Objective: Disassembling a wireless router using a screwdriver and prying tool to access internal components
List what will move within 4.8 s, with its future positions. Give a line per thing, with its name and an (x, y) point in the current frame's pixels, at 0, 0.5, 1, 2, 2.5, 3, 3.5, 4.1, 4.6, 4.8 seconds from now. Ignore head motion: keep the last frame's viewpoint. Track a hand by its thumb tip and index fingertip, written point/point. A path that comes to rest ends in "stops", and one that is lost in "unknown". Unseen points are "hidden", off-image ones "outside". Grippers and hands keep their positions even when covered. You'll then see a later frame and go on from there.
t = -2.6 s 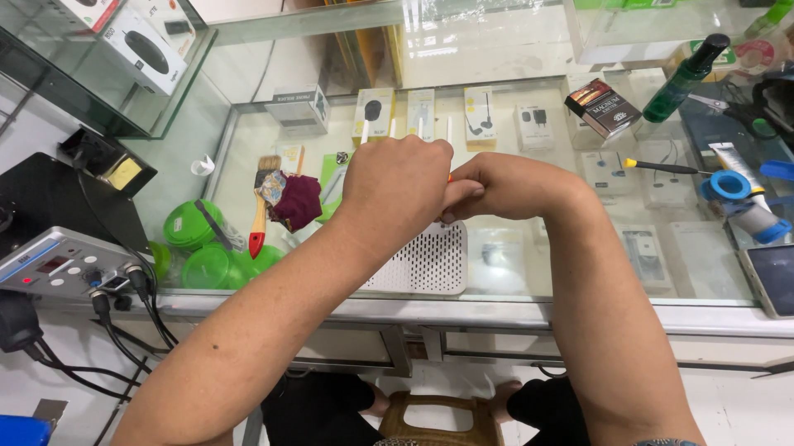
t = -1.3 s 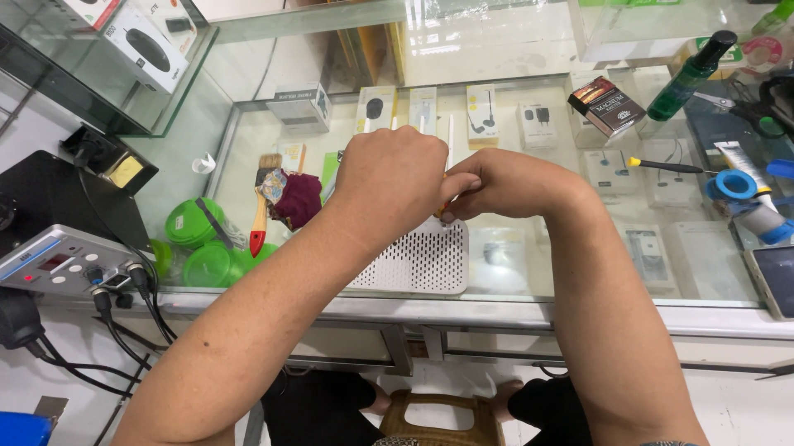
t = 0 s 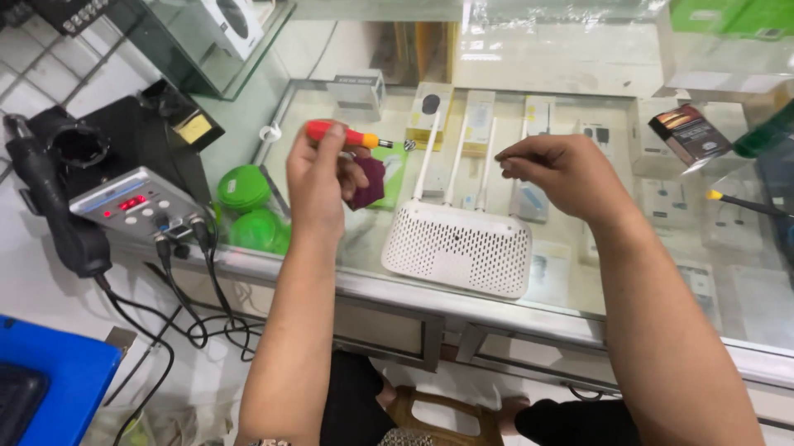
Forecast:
red and yellow screwdriver: (344, 134) (431, 165) (444, 164) (322, 207) (364, 248) (625, 304) (683, 276) (746, 246) stops
small screw: (397, 145) (480, 170) (480, 173) (406, 142) hidden hidden hidden hidden hidden hidden
left hand: (342, 126)/(347, 129) (439, 168)/(440, 160) (457, 170)/(452, 164) (328, 206)/(330, 198) (379, 255)/(377, 229) (464, 322)/(469, 279) (419, 270)/(380, 215) (447, 298)/(462, 204) (449, 291)/(459, 211) (445, 290)/(451, 221)
right hand: (509, 165)/(501, 156) (489, 179)/(481, 173) (488, 180)/(481, 176) (414, 146)/(412, 144) (467, 243)/(453, 228) (629, 290)/(626, 276) (665, 238)/(688, 213) (502, 308)/(533, 208) (504, 303)/(540, 204) (504, 304)/(535, 209)

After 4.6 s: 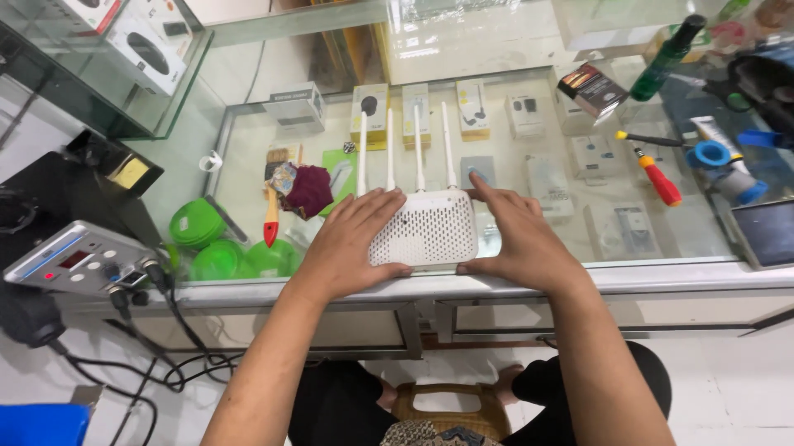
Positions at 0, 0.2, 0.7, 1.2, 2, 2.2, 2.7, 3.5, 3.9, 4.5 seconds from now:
blue plaid tool pouch: (767, 89) (767, 89) (767, 89) (767, 89) (767, 89) (767, 89) outside outside outside outside
flat dark metal tool: hidden hidden hidden (730, 183) outside (762, 113) hidden hidden hidden hidden
left hand: (410, 275)/(404, 199) (408, 275)/(399, 209) (366, 245)/(350, 194) (367, 246)/(358, 204) (367, 245)/(360, 209) (367, 246)/(361, 209) (366, 245)/(361, 209) (365, 243)/(362, 209) (368, 247)/(364, 211) (369, 249)/(367, 215)
right hand: (462, 273)/(474, 177) (462, 274)/(470, 182) (777, 189)/(765, 167) (746, 157)/(733, 148) outside outside outside outside outside outside

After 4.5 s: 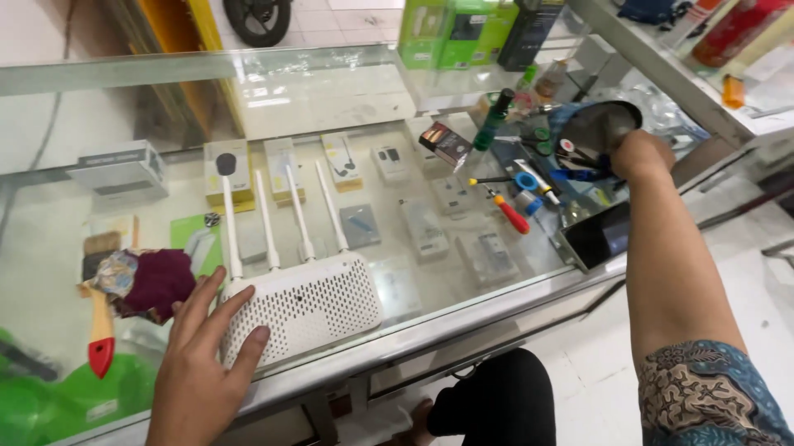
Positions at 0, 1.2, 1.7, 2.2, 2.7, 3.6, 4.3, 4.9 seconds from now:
blue plastic prying pick: hidden hidden hidden (570, 160) hidden hidden (264, 402) (216, 348)
blue plaid tool pouch: (595, 134) (596, 131) (592, 139) (578, 131) (582, 139) (569, 131) hidden hidden
left hand: (262, 332)/(253, 292) (264, 331)/(252, 290) (263, 331)/(253, 290) (258, 326)/(247, 288) (264, 327)/(254, 287) (205, 329)/(210, 303) (262, 412)/(263, 393) (213, 353)/(224, 345)
right hand: (609, 152)/(626, 153) (622, 161)/(618, 148) (616, 143)/(619, 144) (583, 155)/(574, 156) (614, 153)/(607, 141) (578, 146)/(571, 139) (333, 374)/(308, 345) (314, 352)/(259, 293)

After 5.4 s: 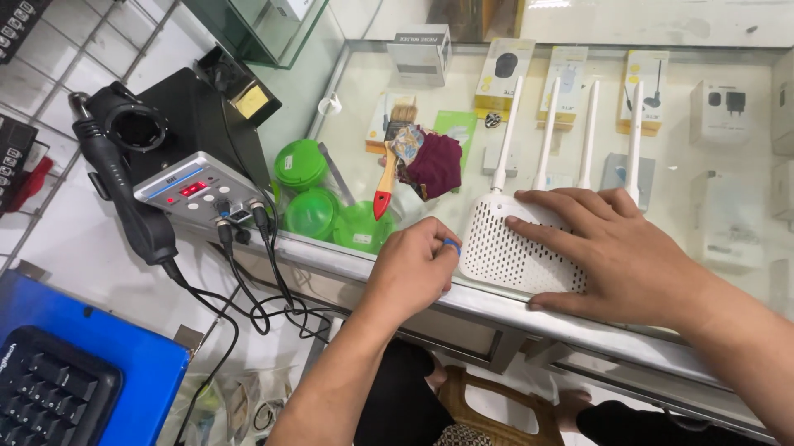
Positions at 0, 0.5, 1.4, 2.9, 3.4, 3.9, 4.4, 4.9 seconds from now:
white wireless router: (542, 248) (544, 249) (548, 254) (568, 229) (574, 220) (570, 219) stops
blue plastic prying pick: (452, 245) (463, 212) (532, 195) hidden (493, 168) (502, 151) (513, 139) (504, 172)
left hand: (446, 250)/(458, 251) (458, 213)/(467, 215) (525, 196)/(522, 204) (475, 207)/(473, 198) (492, 168)/(493, 163) (494, 141)/(496, 144) (512, 127)/(518, 137) (489, 147)/(495, 151)
right hand: (532, 306)/(507, 224) (535, 310)/(509, 228) (545, 319)/(559, 197) (550, 258)/(578, 197) (580, 230)/(599, 180) (570, 247)/(577, 167) (570, 250)/(579, 169) (570, 230)/(580, 170)

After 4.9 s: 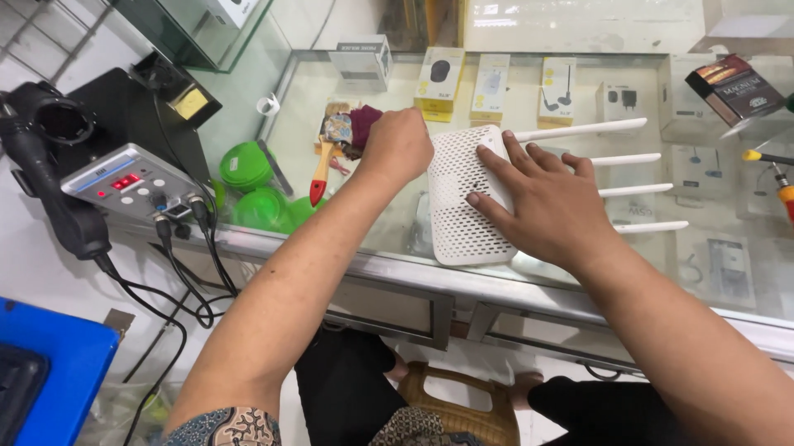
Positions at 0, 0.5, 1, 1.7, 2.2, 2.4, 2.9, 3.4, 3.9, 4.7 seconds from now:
white wireless router: (473, 196) (465, 199) (463, 195) (455, 165) (464, 166) (458, 165) (463, 169) (464, 172) (467, 175) (472, 167)
blue plastic prying pick: (422, 157) (413, 189) (402, 225) (462, 206) (470, 194) (462, 200) (440, 216) (417, 232) (450, 241) hidden
left hand: (411, 137)/(417, 141) (421, 172)/(410, 171) (401, 227)/(404, 217) (459, 207)/(457, 207) (466, 198)/(456, 200) (471, 199)/(469, 187) (442, 238)/(433, 245) (405, 221)/(398, 238) (445, 246)/(444, 246) (489, 204)/(481, 218)
right hand: (468, 198)/(478, 149) (476, 187)/(482, 153) (497, 177)/(498, 154) (497, 217)/(526, 164) (491, 231)/(477, 174) (491, 229)/(478, 190) (496, 228)/(475, 184) (512, 227)/(476, 181) (491, 243)/(466, 179) (489, 256)/(509, 144)

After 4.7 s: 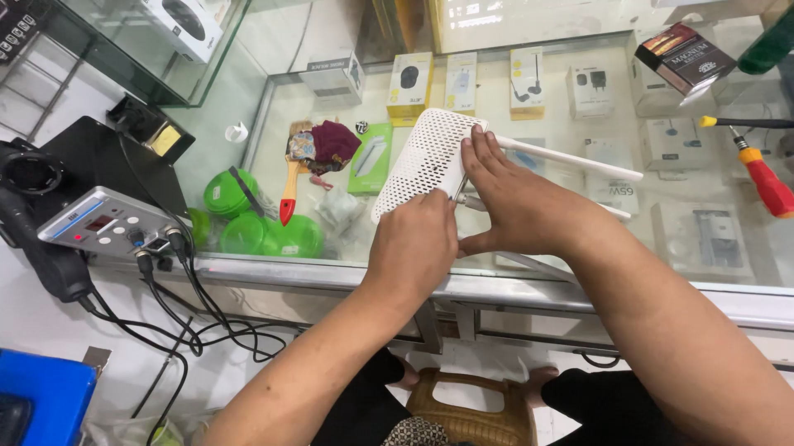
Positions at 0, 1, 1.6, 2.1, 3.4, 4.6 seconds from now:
white wireless router: (429, 168) (434, 174) (427, 174) (408, 190) (410, 191) (404, 199)
blue plastic prying pick: hidden (432, 243) (376, 223) (369, 205) (379, 250) (378, 265)
left hand: (446, 204)/(442, 219) (426, 249)/(419, 261) (369, 223)/(367, 227) (353, 209)/(355, 213) (371, 245)/(383, 258) (373, 260)/(385, 274)
right hand: (457, 255)/(463, 142) (456, 254)/(437, 168) (465, 257)/(457, 136) (470, 259)/(438, 143) (430, 246)/(416, 207) (436, 257)/(416, 218)

